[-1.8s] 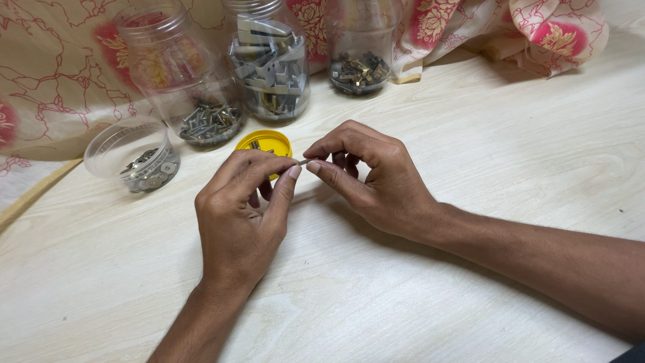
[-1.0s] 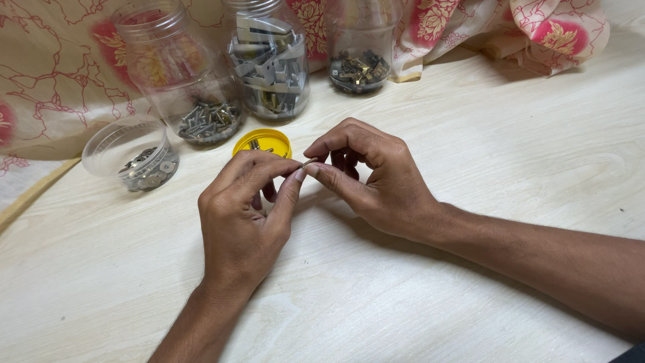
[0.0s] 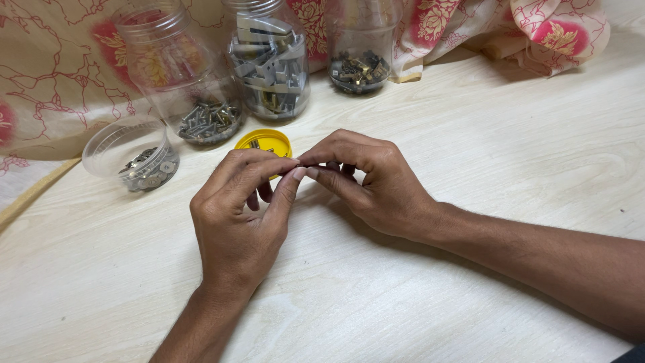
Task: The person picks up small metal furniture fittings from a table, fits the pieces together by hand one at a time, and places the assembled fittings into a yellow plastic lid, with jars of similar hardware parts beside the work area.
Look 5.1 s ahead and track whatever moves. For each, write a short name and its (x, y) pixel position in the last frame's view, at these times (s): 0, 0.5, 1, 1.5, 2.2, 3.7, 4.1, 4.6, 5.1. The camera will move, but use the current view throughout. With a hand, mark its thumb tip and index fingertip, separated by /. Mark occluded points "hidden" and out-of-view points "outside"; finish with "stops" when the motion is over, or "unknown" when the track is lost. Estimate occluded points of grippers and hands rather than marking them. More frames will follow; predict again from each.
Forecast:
small pointed metal bit: (303, 166) (310, 170) (267, 220) (266, 220) (302, 193) (303, 180) stops
left hand: (301, 176)/(295, 163) (303, 183)/(300, 172) (248, 162)/(245, 152) (260, 237)/(255, 225) (296, 199)/(295, 187) (296, 198)/(299, 180) (299, 199)/(298, 182) (299, 200)/(295, 189) (300, 198)/(299, 180)
right hand: (316, 180)/(303, 167) (313, 182)/(314, 171) (312, 199)/(308, 182) (311, 204)/(308, 191) (311, 202)/(305, 191) (315, 186)/(312, 179) (314, 192)/(309, 182) (310, 199)/(306, 185) (313, 192)/(304, 182)

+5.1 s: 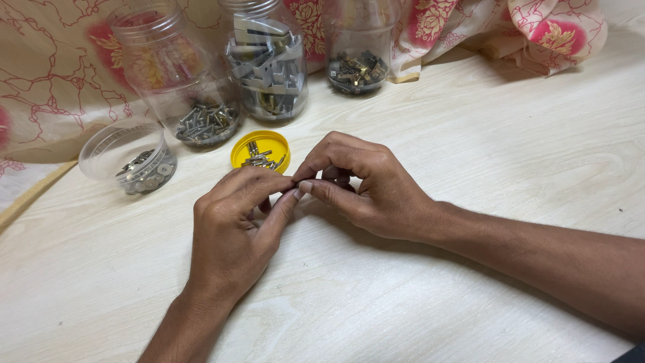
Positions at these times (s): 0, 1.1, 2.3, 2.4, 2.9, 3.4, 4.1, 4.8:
yellow plastic lid: (260, 155) (296, 181) (301, 183) stops
small pointed metal bit: (296, 185) (301, 162) (290, 172) stops
left hand: (296, 199)/(296, 181) (304, 211)/(293, 189) (297, 205)/(277, 189) (297, 203)/(276, 187) (301, 207)/(281, 192) (301, 208)/(284, 185) (300, 206)/(286, 190) (300, 205)/(285, 193)
right hand: (309, 193)/(301, 183) (313, 165)/(314, 157) (312, 177)/(307, 169) (314, 177)/(310, 171) (315, 178)/(308, 173) (322, 182)/(316, 176) (312, 184)/(307, 172) (310, 194)/(304, 183)

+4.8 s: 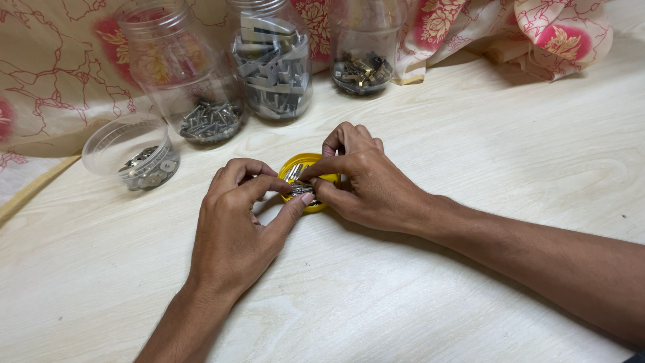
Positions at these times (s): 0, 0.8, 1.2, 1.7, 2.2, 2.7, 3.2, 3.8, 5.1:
right hand: (315, 194)/(309, 183) (319, 189)/(317, 176) (316, 194)/(315, 181) (315, 189)/(313, 176) (313, 192)/(312, 179) (317, 190)/(316, 177) (316, 195)/(313, 182) (320, 169)/(330, 169) (311, 197)/(312, 187)

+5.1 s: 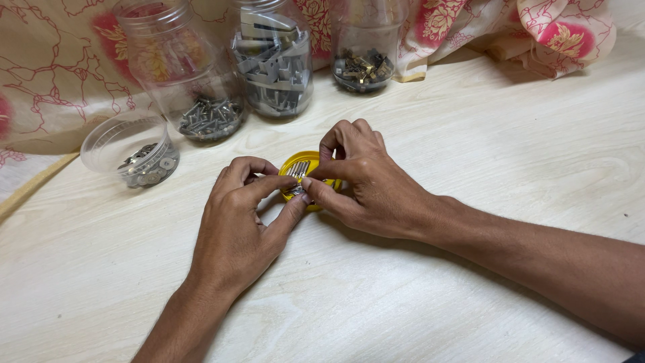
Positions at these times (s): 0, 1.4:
left hand: (301, 207)/(290, 187) (315, 198)/(304, 176)

